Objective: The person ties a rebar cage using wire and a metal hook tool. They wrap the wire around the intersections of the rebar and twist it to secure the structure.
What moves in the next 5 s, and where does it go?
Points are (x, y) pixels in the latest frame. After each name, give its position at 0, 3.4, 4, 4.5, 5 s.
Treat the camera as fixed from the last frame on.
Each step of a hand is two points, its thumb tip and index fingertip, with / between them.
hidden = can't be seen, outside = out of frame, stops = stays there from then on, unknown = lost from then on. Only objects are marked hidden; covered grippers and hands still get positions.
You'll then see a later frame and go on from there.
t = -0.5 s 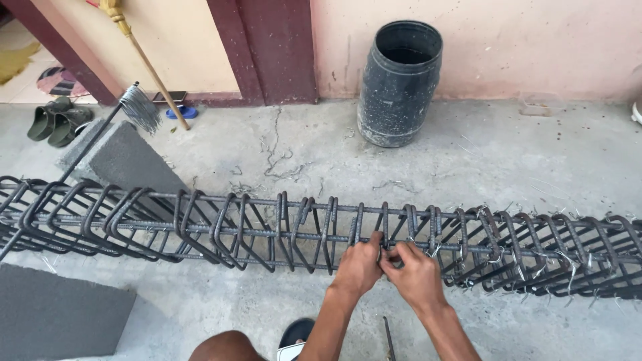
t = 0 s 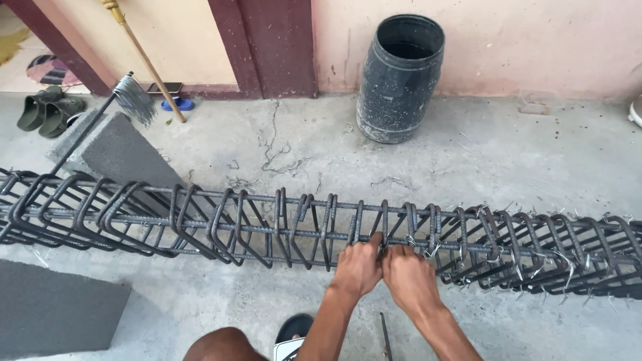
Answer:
left hand: (382, 255)/(377, 238) outside unknown

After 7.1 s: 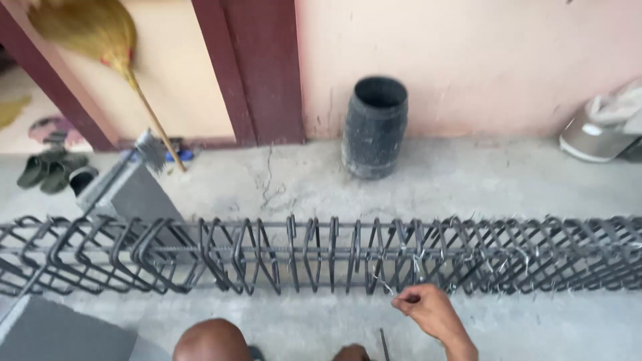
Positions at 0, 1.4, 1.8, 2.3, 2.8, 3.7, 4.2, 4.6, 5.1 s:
short piece of tie wire: (385, 284) (367, 266) (362, 256) stops
right hand: (401, 300)/(397, 300) (377, 259)/(375, 255) (379, 261)/(374, 248) (383, 263)/(374, 260) (381, 266)/(372, 262) (375, 257)/(376, 262) (358, 253)/(378, 266) stops

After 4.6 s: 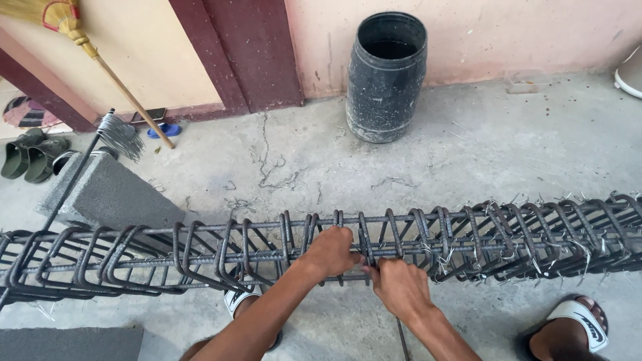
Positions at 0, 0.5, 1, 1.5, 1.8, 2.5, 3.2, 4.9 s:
left hand: (358, 263)/(341, 254) (362, 263)/(341, 253) (357, 265)/(356, 255) (365, 265)/(349, 253) (370, 268)/(346, 257) (370, 261)/(347, 256) (375, 266)/(348, 260) (371, 257)/(356, 260)
right hand: (370, 271)/(386, 283) (366, 267)/(389, 282) (378, 276)/(384, 280) (384, 274)/(383, 281) (388, 272)/(388, 283) (384, 266)/(386, 277) (384, 264)/(387, 277) unknown

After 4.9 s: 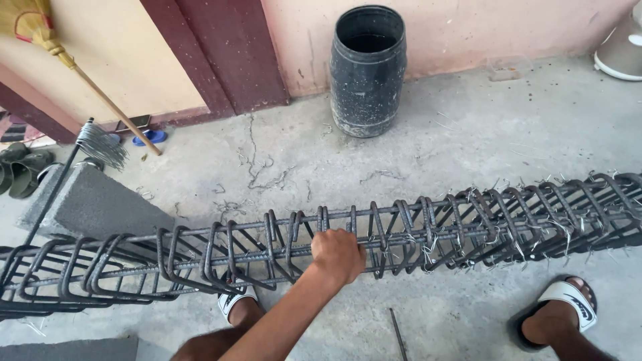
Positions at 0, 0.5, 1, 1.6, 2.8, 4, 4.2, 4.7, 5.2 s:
metal hook tool: (398, 336) (382, 325) (369, 317) (363, 314) (390, 310) (431, 322) (442, 322) (443, 300) (449, 281)
left hand: (358, 250)/(344, 254) (354, 247)/(346, 250) (374, 234)/(345, 243) (377, 228)/(346, 238) (352, 248)/(346, 244) (353, 255)/(350, 251) (352, 256)/(348, 256) (366, 232)/(342, 257) (349, 245)/(343, 246)

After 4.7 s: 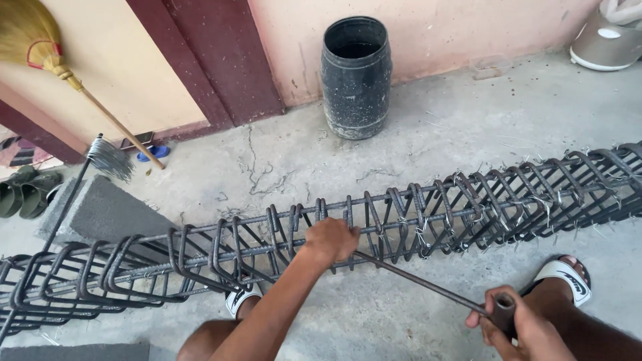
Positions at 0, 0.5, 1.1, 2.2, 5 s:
metal hook tool: (433, 287) (436, 267) (419, 216) (362, 277) (413, 286)
left hand: (356, 226)/(336, 250) (342, 238)/(337, 241) (355, 257)/(333, 248) (356, 244)/(334, 226) (351, 248)/(345, 207)
right hand: (485, 328)/(489, 310) (511, 305)/(501, 281) (482, 192)/(468, 188) (343, 308)/(355, 312) (476, 335)/(442, 298)

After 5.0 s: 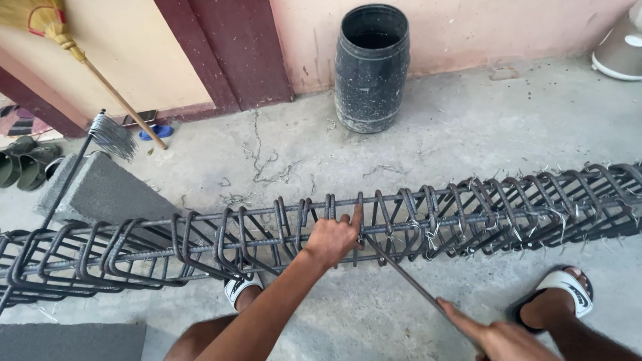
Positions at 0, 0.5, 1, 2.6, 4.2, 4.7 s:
metal hook tool: (419, 288) (420, 286) (387, 298) (368, 301) (377, 303) (368, 280)
left hand: (358, 245)/(354, 203) (360, 247)/(356, 202) (356, 249)/(355, 207) (351, 248)/(349, 209) (344, 252)/(363, 193) (349, 252)/(356, 193)
right hand: (482, 343)/(449, 303) (472, 346)/(445, 297) (407, 351)/(401, 342) (366, 315)/(363, 327) (372, 336)/(367, 351) (368, 284)/(368, 311)

